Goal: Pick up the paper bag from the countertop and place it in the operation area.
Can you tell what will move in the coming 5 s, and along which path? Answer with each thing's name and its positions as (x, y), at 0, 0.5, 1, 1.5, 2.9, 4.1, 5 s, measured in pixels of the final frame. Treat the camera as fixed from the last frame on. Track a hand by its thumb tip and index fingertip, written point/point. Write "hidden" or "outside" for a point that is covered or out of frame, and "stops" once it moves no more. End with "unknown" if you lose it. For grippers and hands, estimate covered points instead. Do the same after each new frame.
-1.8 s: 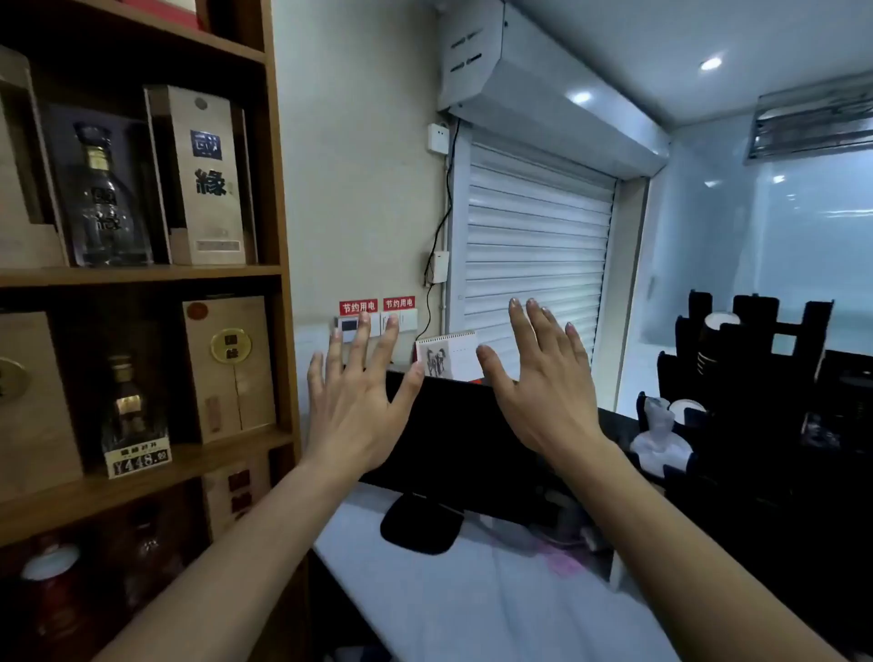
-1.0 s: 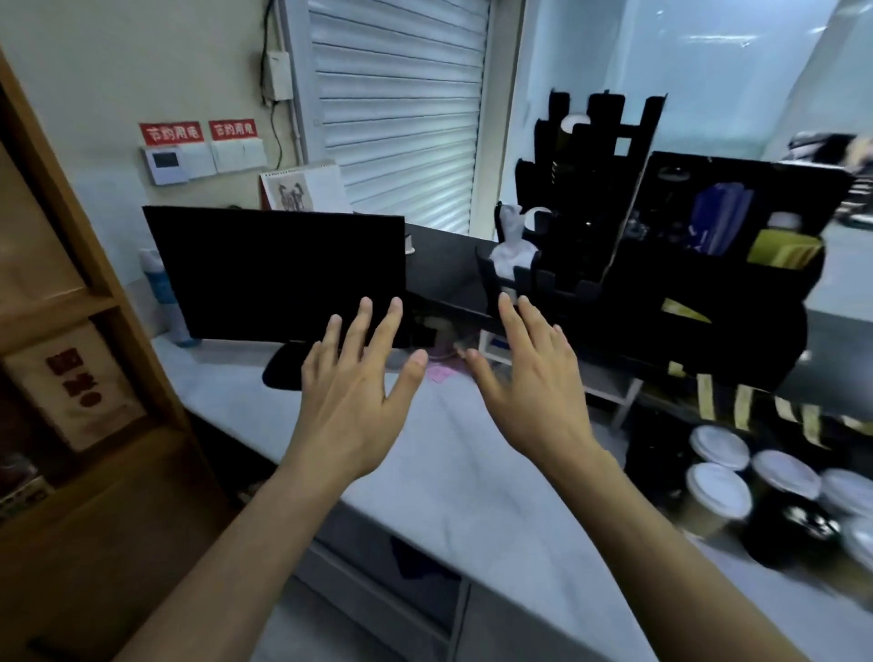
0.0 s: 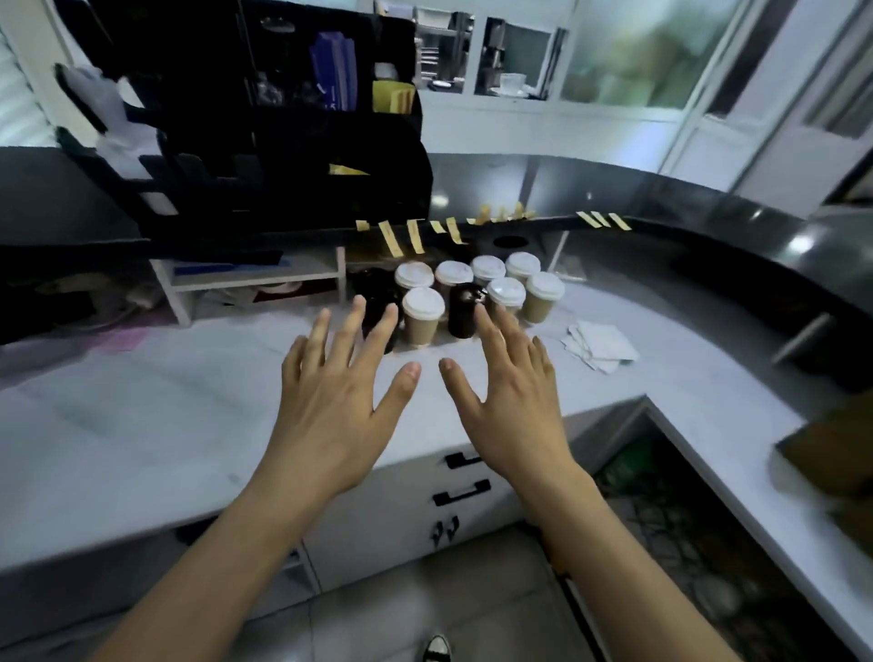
left hand: (408, 365)/(389, 301) (665, 452)/(646, 375) outside outside outside outside outside
right hand: (449, 360)/(481, 303) (715, 459)/(768, 413) outside outside outside outside outside

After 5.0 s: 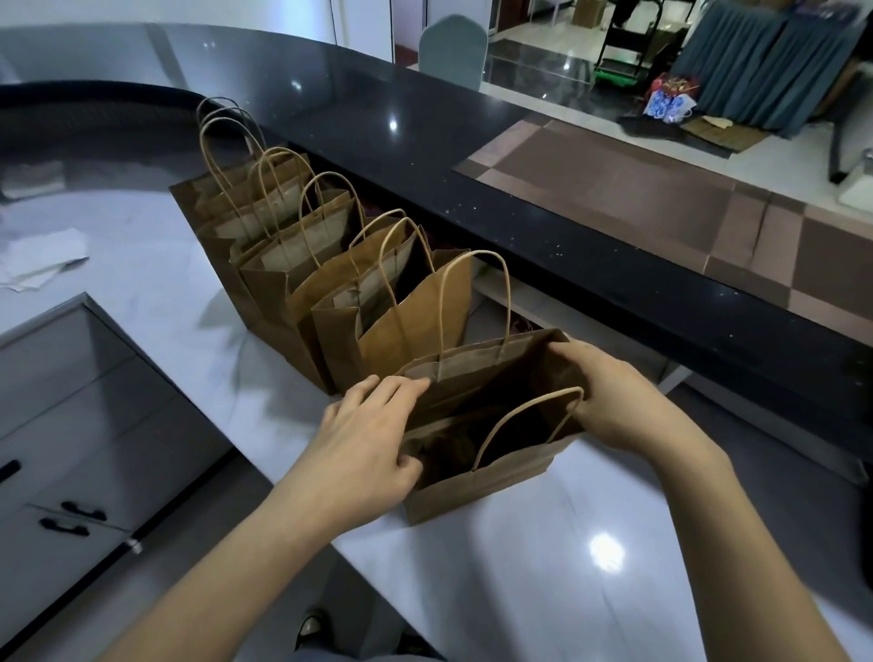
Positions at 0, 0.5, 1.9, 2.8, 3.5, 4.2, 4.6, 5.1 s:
brown paper bag with handles: (484, 426) (457, 438) (92, 491) outside outside outside outside outside
left hand: (409, 447)/(430, 368) (365, 458)/(385, 372) outside outside outside outside outside outside
right hand: (573, 400)/(550, 336) (550, 412)/(524, 345) (124, 424)/(59, 369) outside outside outside outside outside

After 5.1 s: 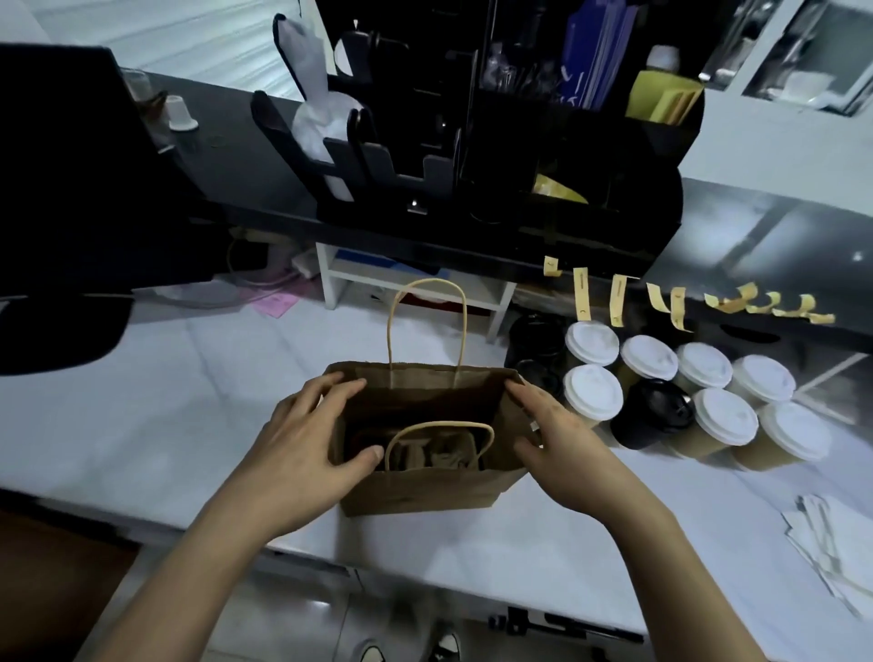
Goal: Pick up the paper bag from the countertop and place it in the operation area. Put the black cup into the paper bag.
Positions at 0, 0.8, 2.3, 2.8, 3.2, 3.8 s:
brown paper bag with handles: (426, 440) (423, 386) (408, 374) (411, 371) (393, 378) (405, 375)
black lidded cup: (540, 378) hidden (540, 322) (482, 238) (411, 299) (359, 357)
left hand: (380, 444)/(365, 371) (382, 392)/(364, 326) (384, 405)/(373, 323) (390, 401)/(373, 313) (390, 406)/(374, 313) (388, 413)/(365, 309)
right hand: (522, 436)/(505, 373) (491, 378)/(475, 342) (522, 335)/(561, 297) (499, 262)/(535, 197) (427, 355)/(414, 277) (377, 414)/(354, 348)

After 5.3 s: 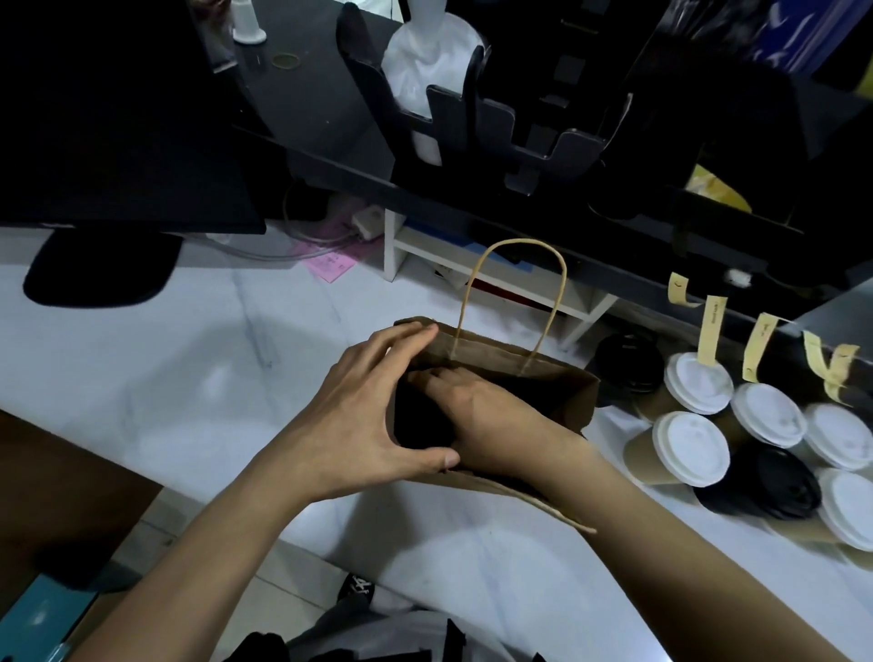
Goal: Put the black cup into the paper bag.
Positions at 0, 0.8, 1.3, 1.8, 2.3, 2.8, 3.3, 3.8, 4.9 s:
brown paper bag with handles: (494, 410) (531, 422) (541, 424) (519, 422) (515, 419) stops
black lidded cup: (420, 414) (461, 431) stops
black lidded cup: (625, 366) (625, 366) (625, 366) (627, 361) (611, 378) (651, 358) (698, 324) (535, 415) (507, 421)
left hand: (454, 469)/(441, 326) (494, 472)/(492, 335) (496, 473)/(488, 330) (473, 473)/(459, 326) (474, 467)/(461, 325) (475, 465)/(470, 329) (478, 468)/(476, 330) (476, 479)/(477, 338) (477, 487)/(474, 341)
right hand: (425, 452)/(406, 374) (608, 376)/(595, 368) (644, 401)/(662, 373) (607, 368)/(649, 337) (590, 401)/(630, 360) (611, 382)/(680, 324) (700, 356)/(781, 283) (533, 469)/(541, 361) (513, 453)/(519, 365)

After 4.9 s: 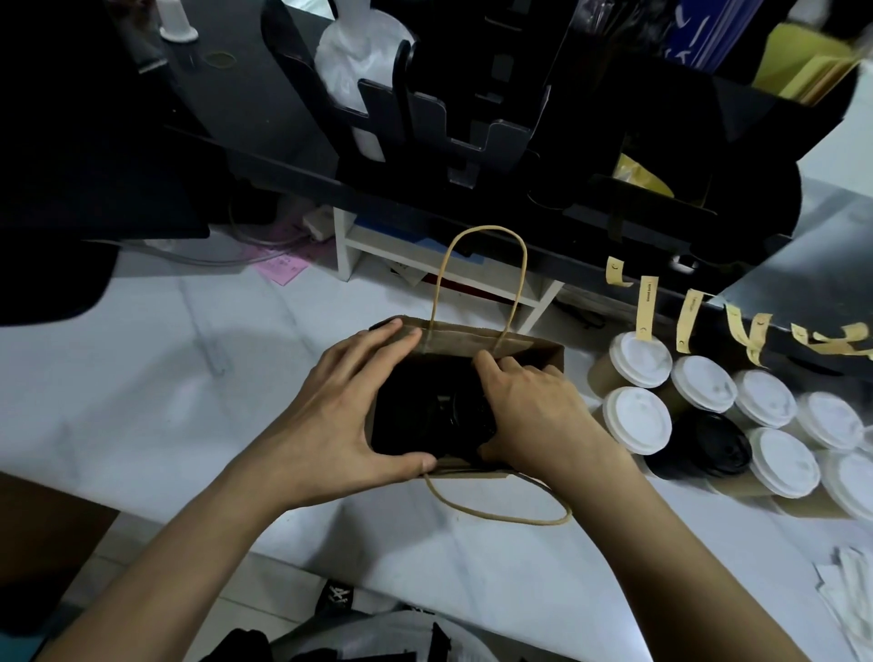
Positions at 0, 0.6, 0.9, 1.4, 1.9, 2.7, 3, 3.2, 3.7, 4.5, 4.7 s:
brown paper bag with handles: (461, 403) (462, 402) (461, 399) (459, 399) (464, 417) (487, 455) (511, 471) (534, 475) (565, 469) (591, 480) (609, 491)
black lidded cup: (468, 410) (467, 413) (467, 414) (473, 411) (520, 451) stops
left hand: (432, 469)/(422, 328) (432, 467)/(423, 328) (430, 465)/(423, 328) (430, 467)/(420, 327) (425, 480)/(430, 339) (432, 506)/(458, 364) (460, 517)/(485, 376) (484, 521)/(502, 382) (520, 507)/(519, 376) (512, 445)/(528, 382) (523, 428)/(542, 379)
right hand: (470, 437)/(472, 351) (469, 435)/(472, 359) (480, 415)/(475, 379) (468, 424)/(477, 365) (565, 420)/(557, 387) (601, 482)/(598, 432) (625, 493)/(622, 443) (642, 493)/(637, 445) (659, 482)/(650, 435) (655, 469)/(644, 427) (665, 455)/(653, 413)

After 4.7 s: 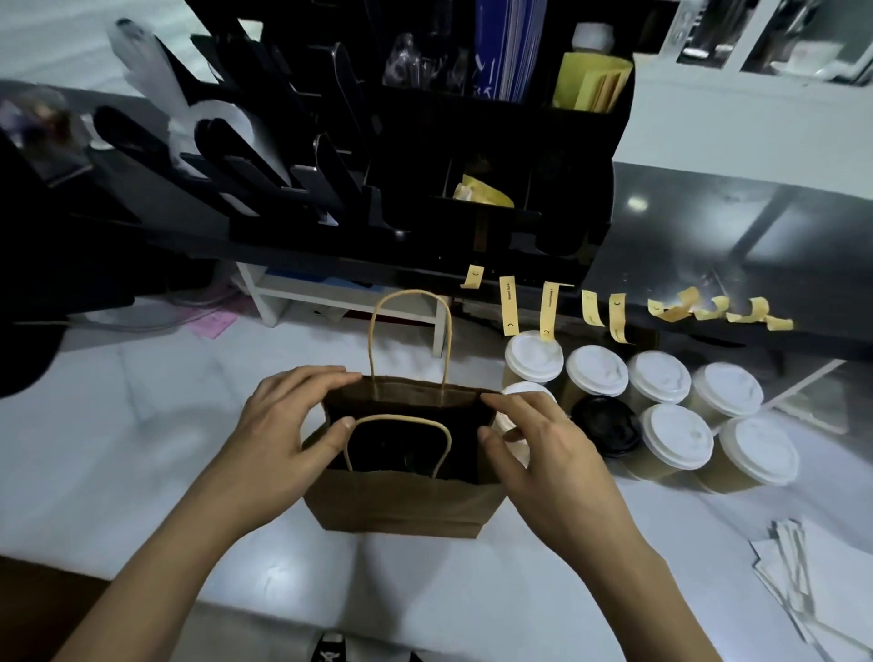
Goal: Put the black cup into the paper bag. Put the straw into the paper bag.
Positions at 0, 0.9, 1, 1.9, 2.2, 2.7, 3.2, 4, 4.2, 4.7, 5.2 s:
brown paper bag with handles: (405, 461) (401, 358) stops
wrapped dark straws: hidden hidden hidden hidden hidden (434, 20) outside outside outside (489, 75) (490, 117)
left hand: (348, 420)/(362, 373) (422, 138)/(441, 88) (437, 111)/(455, 58) (442, 131)/(443, 83) (444, 137)/(445, 95) (428, 134)/(434, 92) (434, 126)/(445, 85) (435, 71)/outside (453, 71)/outside (462, 122)/(477, 129) (460, 185)/(463, 212)
right hand: (481, 427)/(480, 392) (497, 78)/(488, 63) (492, 52)/(486, 40) (427, 73)/(430, 75) (448, 65)/(433, 63) outside outside outside outside (536, 19)/outside (495, 118)/(487, 109)

